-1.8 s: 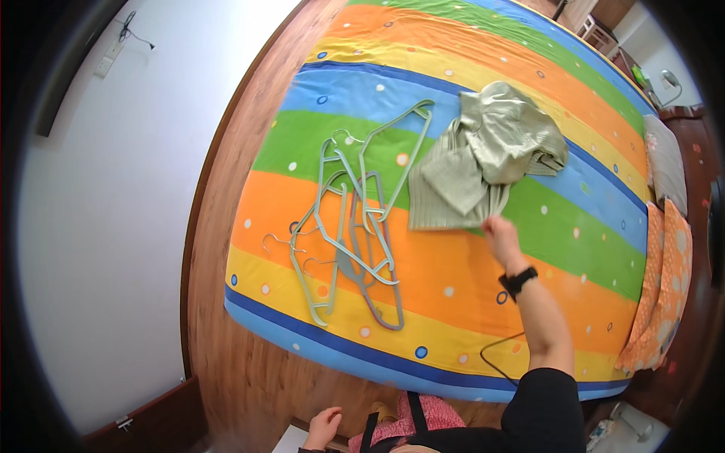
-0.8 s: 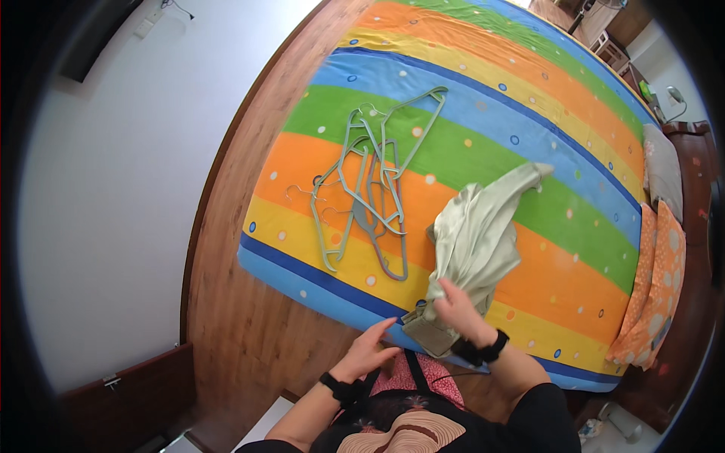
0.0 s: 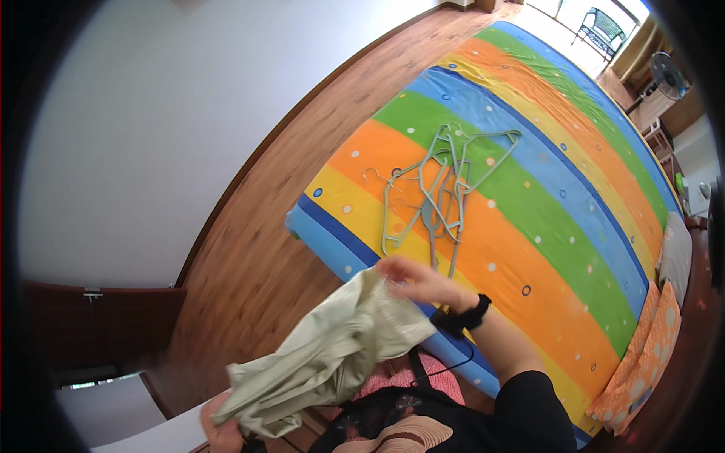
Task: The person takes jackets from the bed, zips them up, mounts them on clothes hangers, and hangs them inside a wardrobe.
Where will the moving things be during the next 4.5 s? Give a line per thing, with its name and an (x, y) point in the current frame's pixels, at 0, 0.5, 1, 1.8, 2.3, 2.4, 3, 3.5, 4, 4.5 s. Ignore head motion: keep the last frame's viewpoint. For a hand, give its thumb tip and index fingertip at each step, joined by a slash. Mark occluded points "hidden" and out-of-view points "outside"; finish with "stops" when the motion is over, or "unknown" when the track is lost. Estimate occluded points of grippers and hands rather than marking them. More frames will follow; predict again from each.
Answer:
pale green satin shirt: (323, 357) (243, 360) (244, 414) outside outside outside outside outside outside outside
light blue plastic hanger: (439, 183) (443, 180) (339, 297) outside outside outside outside outside outside outside
left hand: (229, 404)/(236, 395) (174, 405)/(184, 404) (184, 417)/(197, 410) outside outside outside outside outside outside outside
right hand: (397, 286)/(389, 267) (437, 218)/(442, 217) (353, 348)/(350, 327) outside outside outside outside outside outside outside

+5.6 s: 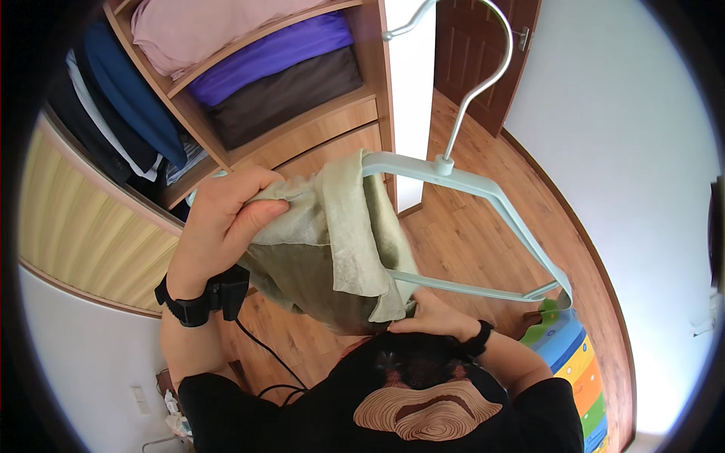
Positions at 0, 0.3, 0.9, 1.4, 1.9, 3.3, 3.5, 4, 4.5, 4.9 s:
pale green satin shirt: (328, 249) (323, 259) (373, 234) (378, 222) (393, 248) (408, 265) (409, 270) (397, 276) (418, 268) (441, 258)
light blue plastic hanger: (447, 198) (373, 205) (358, 191) (341, 152) (356, 187) (392, 228) (392, 233) (398, 238) (417, 236) (437, 226)
left hand: (285, 208)/(279, 194) (246, 232)/(246, 219) (264, 225)/(254, 220) (250, 214)/(247, 206) (324, 220)/(315, 208) (339, 230)/(341, 243) (338, 229)/(339, 237) (373, 252)/(364, 235) (393, 240)/(391, 228) (394, 224)/(393, 218)
right hand: (395, 321)/(386, 291) (444, 250)/(431, 245) (486, 231)/(468, 230) (498, 181)/(506, 161) (481, 192)/(488, 183) (465, 189)/(465, 191) (468, 196)/(469, 194) (437, 229)/(443, 220) (449, 242)/(455, 225) (500, 237)/(508, 224)

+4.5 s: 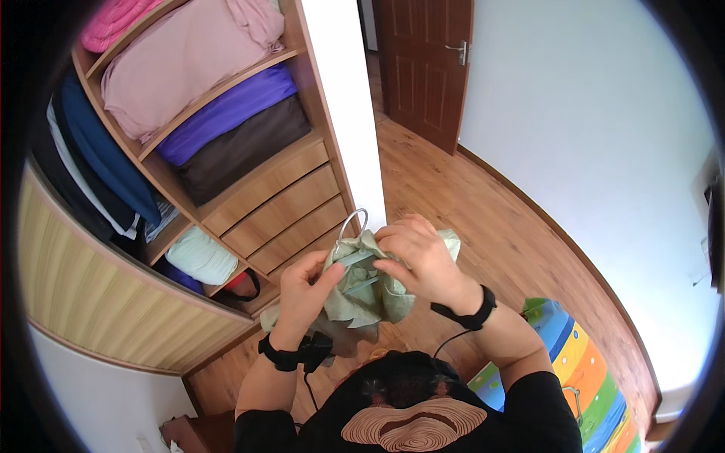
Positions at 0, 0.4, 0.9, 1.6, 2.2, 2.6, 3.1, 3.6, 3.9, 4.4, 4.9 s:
pale green satin shirt: (362, 289) (382, 277) (387, 286) (263, 353) (323, 396) (412, 374) (428, 355) (427, 359) (414, 359) (416, 375) (417, 374)
light blue plastic hanger: (357, 260) (374, 249) (388, 255) (248, 344) (257, 357) (376, 343) (413, 309) (413, 321) (399, 317) (402, 334) (395, 333)
left hand: (338, 267)/(337, 258) (333, 254)/(333, 248) (311, 305)/(292, 286) (220, 363)/(214, 342) (243, 370)/(253, 356) (334, 359)/(330, 351) (382, 333)/(373, 312) (387, 342)/(376, 323) (376, 337)/(364, 317) (379, 354)/(366, 335) (377, 355)/(364, 339)
right hand: (385, 261)/(387, 245) (439, 249)/(445, 235) (451, 237)/(457, 229) (323, 332)/(329, 314) outside outside outside outside outside outside outside

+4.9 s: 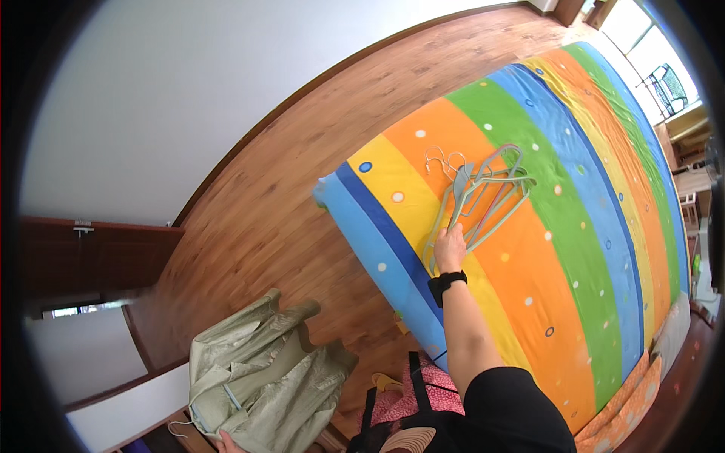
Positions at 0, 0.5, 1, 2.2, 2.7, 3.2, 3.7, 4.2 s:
pale green satin shirt: (270, 376) (253, 386) (245, 401) (264, 450) (249, 430) (208, 403) stops
light blue plastic hanger: (213, 410) (219, 412) (232, 423) outside (226, 421) (185, 386) (167, 388) (168, 382)
bunch of green and grey hangers: (476, 198) (474, 187) (271, 192) (220, 427) (180, 378) (167, 361) (156, 382) (159, 380)
left hand: (222, 431)/(224, 428) (229, 430)/(230, 425) (246, 438)/(246, 438) outside outside outside outside outside
right hand: (445, 229)/(452, 231) (442, 215)/(444, 213) (299, 248)/(301, 241) (250, 384)/(245, 398) (232, 381)/(228, 377) (224, 391)/(218, 381) (214, 405)/(208, 396) (216, 401)/(210, 391)

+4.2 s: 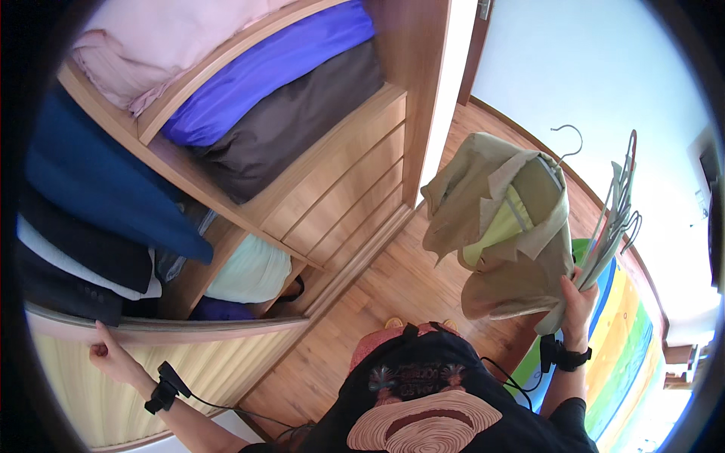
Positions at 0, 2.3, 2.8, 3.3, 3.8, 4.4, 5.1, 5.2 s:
pale green satin shirt: (507, 232) (590, 235) (577, 231) (556, 250) (544, 320) (452, 429) outside outside
light blue plastic hanger: (542, 181) (603, 191) (596, 189) (587, 209) hidden hidden hidden hidden
bunch of green and grey hangers: (612, 221) (629, 255) (620, 273) (614, 314) (593, 370) outside outside outside
yellow striped sliding wardrobe door: (170, 374) hidden (135, 385) stops
right hand: (564, 278)/(567, 268) (570, 296)/(575, 299) (544, 296)/(548, 307) (524, 317)/(529, 328) (503, 371)/(512, 375) (434, 441)/(445, 443) outside outside

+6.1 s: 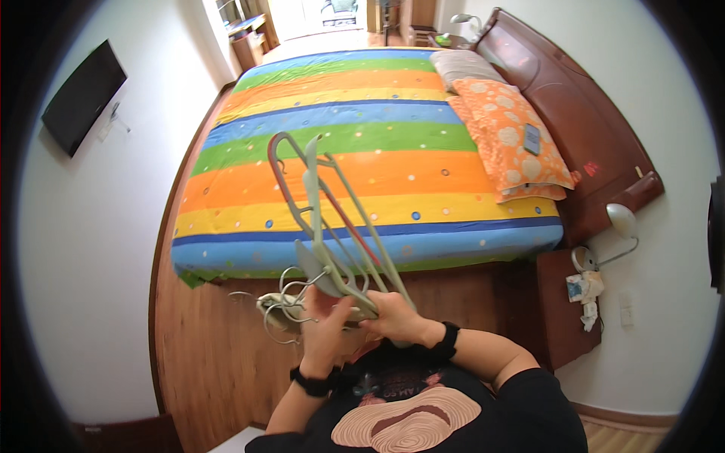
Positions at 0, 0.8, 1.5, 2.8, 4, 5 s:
pale green satin shirt: (289, 311) (328, 287) (301, 299) (293, 353) (341, 259) (346, 269)
light blue plastic hanger: (270, 302) (268, 279) (232, 273) hidden hidden hidden
bunch of green and grey hangers: (331, 232) (376, 221) (299, 232) (239, 272) (290, 214) (266, 291)
left hand: (347, 304)/(334, 282) (280, 268)/(286, 260) (265, 273)/(236, 272) (225, 289)/(226, 282) (296, 268)/(282, 262) (246, 300)/(241, 308)
right hand: (363, 323)/(360, 304) (405, 279)/(402, 271) (329, 282)/(328, 271) (265, 329)/(264, 314) (374, 263)/(357, 253) (521, 156)/(536, 150)

